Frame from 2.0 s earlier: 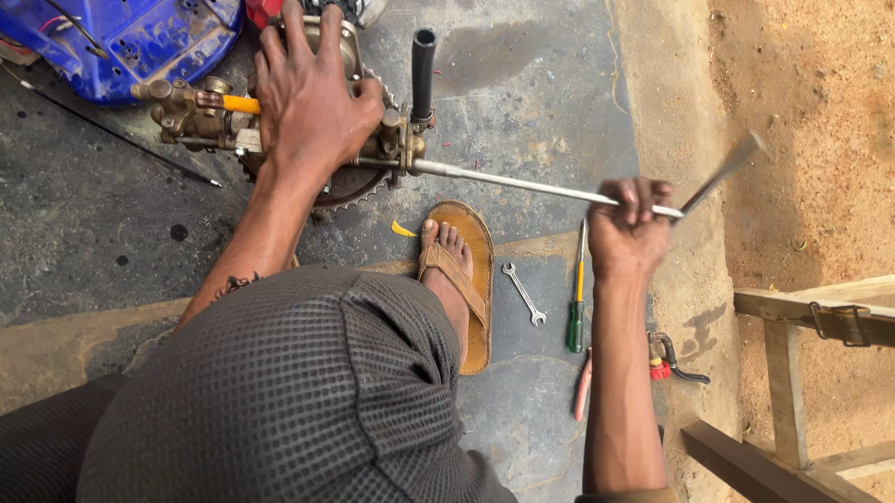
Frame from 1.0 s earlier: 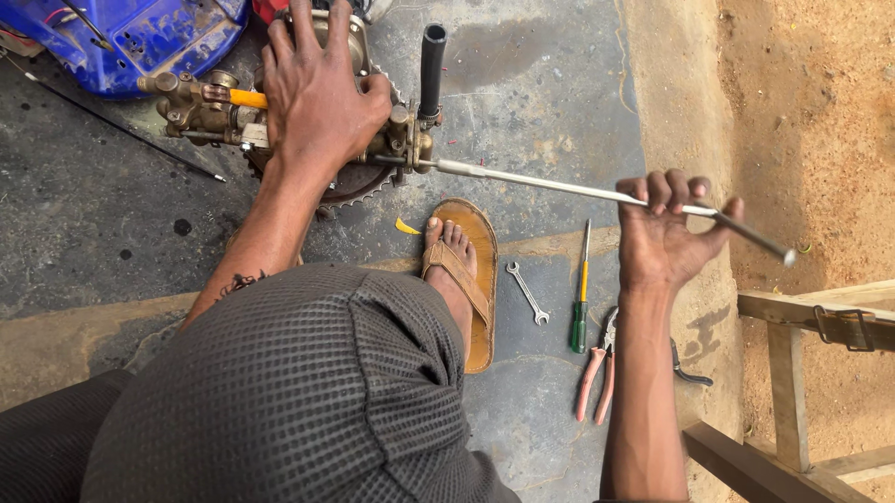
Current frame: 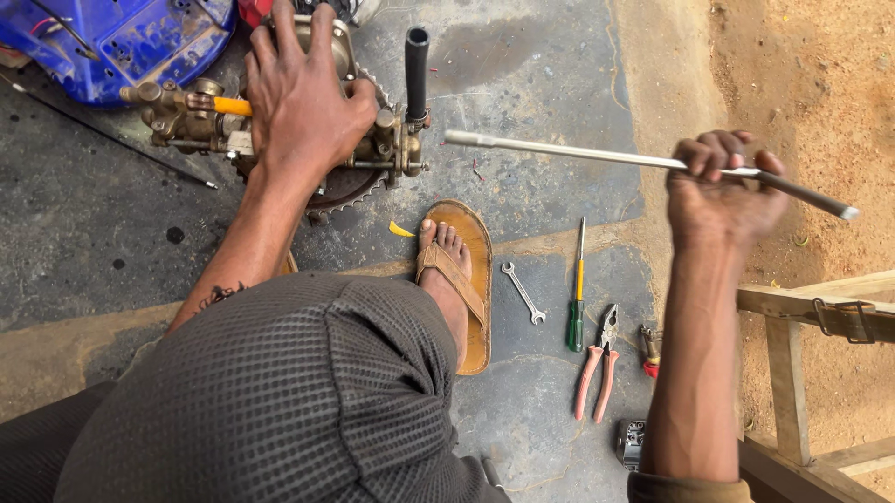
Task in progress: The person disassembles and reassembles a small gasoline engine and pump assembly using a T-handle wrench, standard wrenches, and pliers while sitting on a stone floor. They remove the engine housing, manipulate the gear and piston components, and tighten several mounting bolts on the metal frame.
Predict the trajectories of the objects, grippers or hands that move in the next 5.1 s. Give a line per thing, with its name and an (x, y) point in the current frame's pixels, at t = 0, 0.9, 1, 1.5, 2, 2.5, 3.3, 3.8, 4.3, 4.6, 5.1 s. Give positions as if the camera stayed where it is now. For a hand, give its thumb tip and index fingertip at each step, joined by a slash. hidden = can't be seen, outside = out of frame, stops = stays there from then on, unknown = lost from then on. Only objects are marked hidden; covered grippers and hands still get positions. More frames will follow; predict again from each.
T-handle socket wrench: (622, 158) (570, 147) (570, 148) (582, 129) (571, 162) (594, 156) (595, 158) (606, 148) (610, 139) (567, 131) (607, 99)
metal pump assembly with yellow tube: (285, 122) (283, 117) (284, 118) (281, 115) (299, 131) (326, 128) (309, 117) (320, 118) (314, 125) (295, 112) (317, 105)
left hand: (355, 88)/(318, 5) (352, 87)/outside (352, 89)/outside (350, 84)/outside (367, 89)/(325, 6) (387, 88)/(351, 6) (385, 73)/outside (386, 81)/(350, 5) (375, 83)/(334, 10) (368, 70)/outside (382, 68)/outside
right hand: (770, 153)/(756, 148) (695, 144)/(679, 152) (688, 144)/(679, 151) (687, 120)/(670, 123) (659, 162)/(658, 178) (669, 158)/(671, 174) (768, 146)/(721, 155) (742, 145)/(723, 164) (742, 111)/(720, 141) (701, 139)/(673, 126) (679, 82)/(669, 89)

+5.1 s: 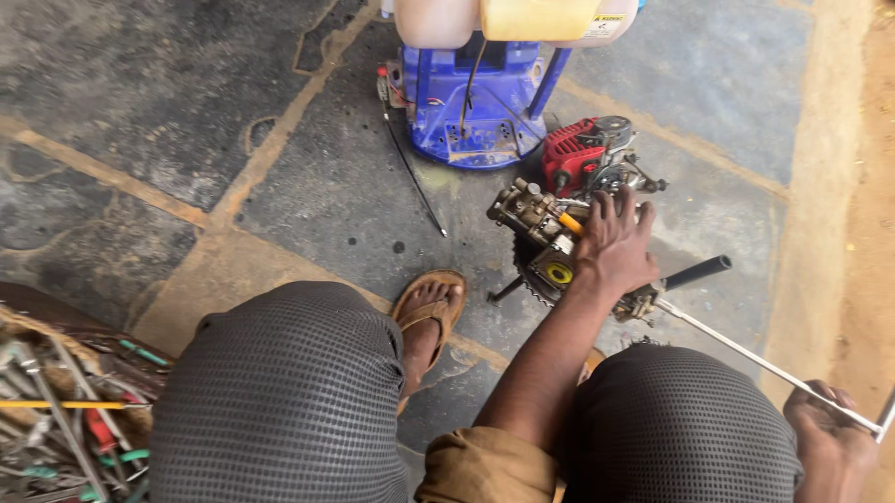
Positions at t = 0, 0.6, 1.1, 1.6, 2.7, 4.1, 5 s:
T-handle socket wrench: (783, 376) (770, 403) (809, 412) (782, 417) (797, 410) (781, 400) (781, 404)
right hand: (862, 402)/(852, 401) (833, 447)/(833, 450) outside/(871, 450) outside/(885, 487) outside/(862, 466) (828, 467)/(838, 455) outside/(865, 485)

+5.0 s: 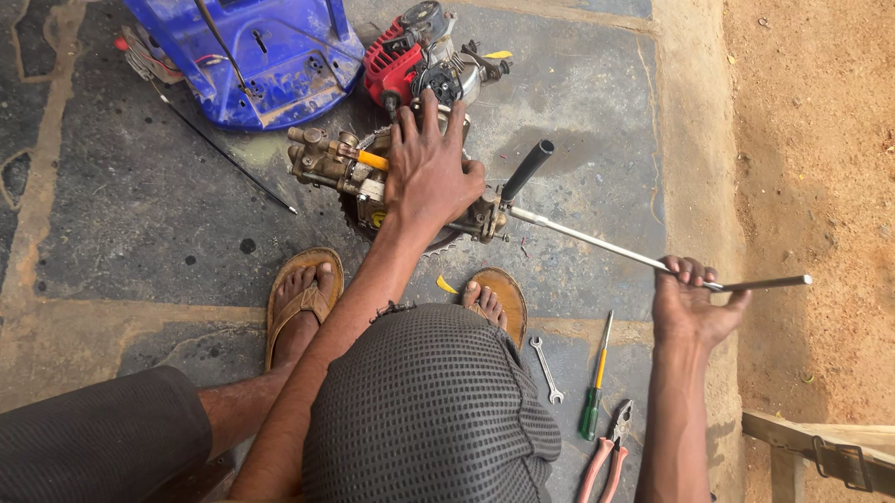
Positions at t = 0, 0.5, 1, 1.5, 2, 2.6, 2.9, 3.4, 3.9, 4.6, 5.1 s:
T-handle socket wrench: (629, 254) (603, 288) (560, 287) (582, 306) stops
right hand: (751, 296)/(717, 287) (671, 329)/(671, 309) (588, 300)/(576, 297) (503, 202)/(503, 224) (507, 208)/(505, 217) (509, 210)/(510, 214) (510, 206)/(509, 212) (515, 213)/(514, 210) (512, 210)/(510, 220) stops

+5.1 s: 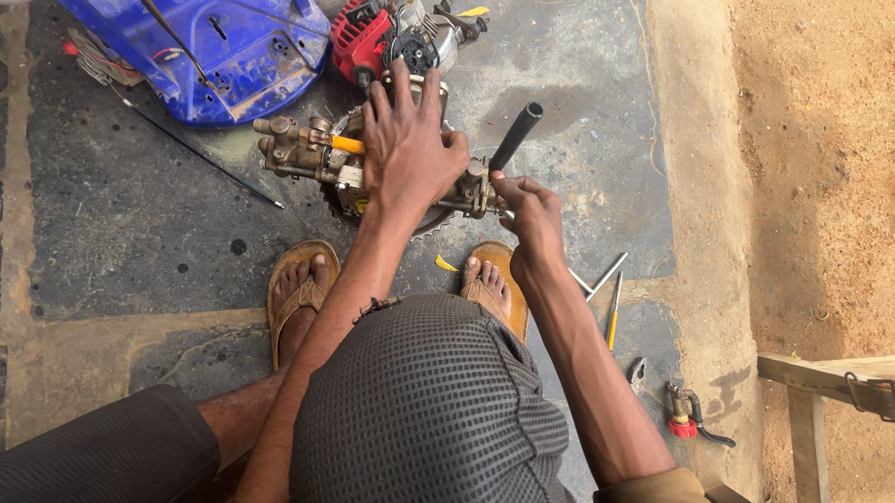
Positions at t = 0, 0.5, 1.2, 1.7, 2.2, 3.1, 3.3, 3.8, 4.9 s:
right hand: (494, 181)/(494, 191) (500, 179)/(501, 186) (550, 182)/(553, 182) (494, 201)/(493, 218) (496, 209)/(495, 212) (483, 205)/(484, 207) (484, 207)/(482, 206) (486, 216)/(489, 211) (514, 217)/(495, 205)

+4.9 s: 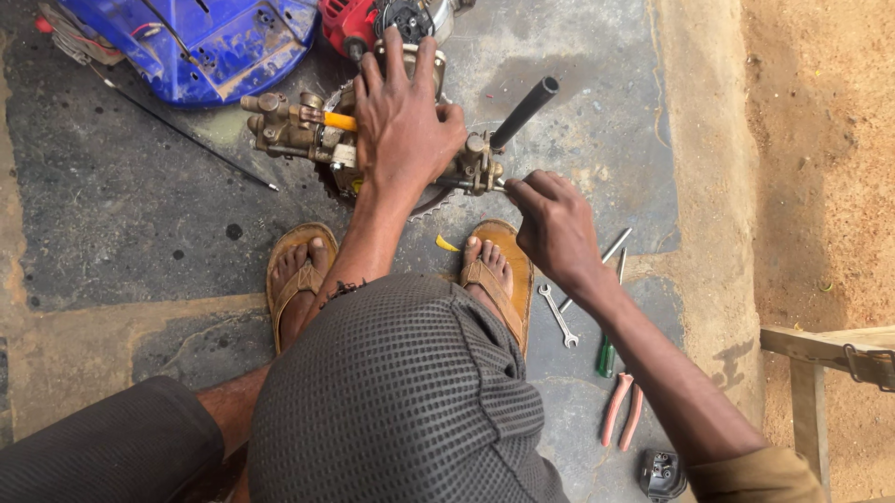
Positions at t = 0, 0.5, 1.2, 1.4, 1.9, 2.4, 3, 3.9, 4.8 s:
long steel bolt: (501, 189) (501, 189) (500, 192) (501, 192) (501, 194) (555, 204) hidden hidden hidden
left hand: (436, 113)/(421, 40) (436, 111)/(419, 37) (442, 110)/(424, 35) (440, 113)/(421, 39) (441, 110)/(420, 36) (442, 108)/(420, 32) (424, 103)/(393, 51) (427, 63)/(402, 22) (394, 177)/(393, 17)
right hand: (526, 200)/(506, 187) (512, 190)/(513, 205) (512, 188)/(513, 215) (519, 195)/(512, 196) (512, 203)/(512, 192) (578, 207)/(583, 236) (646, 453)/(654, 450) (632, 354)/(642, 323) (620, 216)/(599, 155)

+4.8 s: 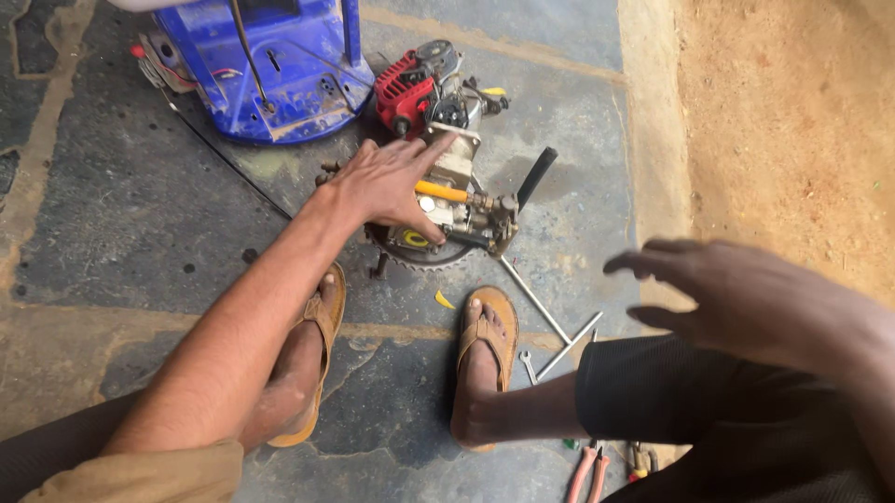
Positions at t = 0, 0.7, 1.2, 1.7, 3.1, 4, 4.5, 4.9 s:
metal pump assembly with yellow tube: (420, 207) (425, 208) (413, 200) (386, 195) (427, 215) (412, 208) stops
long steel bolt: hidden hidden hidden outside outside (574, 369) (547, 259) (529, 259)
left hand: (430, 253)/(452, 131) (415, 259)/(457, 145) (438, 252)/(467, 172) (414, 252)/(431, 189) (479, 267)/(487, 241) (485, 251)/(498, 239) (479, 256)/(493, 249) (479, 255)/(491, 250)
right hand: (629, 316)/(610, 265) (628, 297)/(618, 244) (680, 269)/(654, 211) (593, 346)/(595, 337) (598, 399)/(595, 386) outside (550, 268)/(559, 266) (541, 268)/(549, 267)

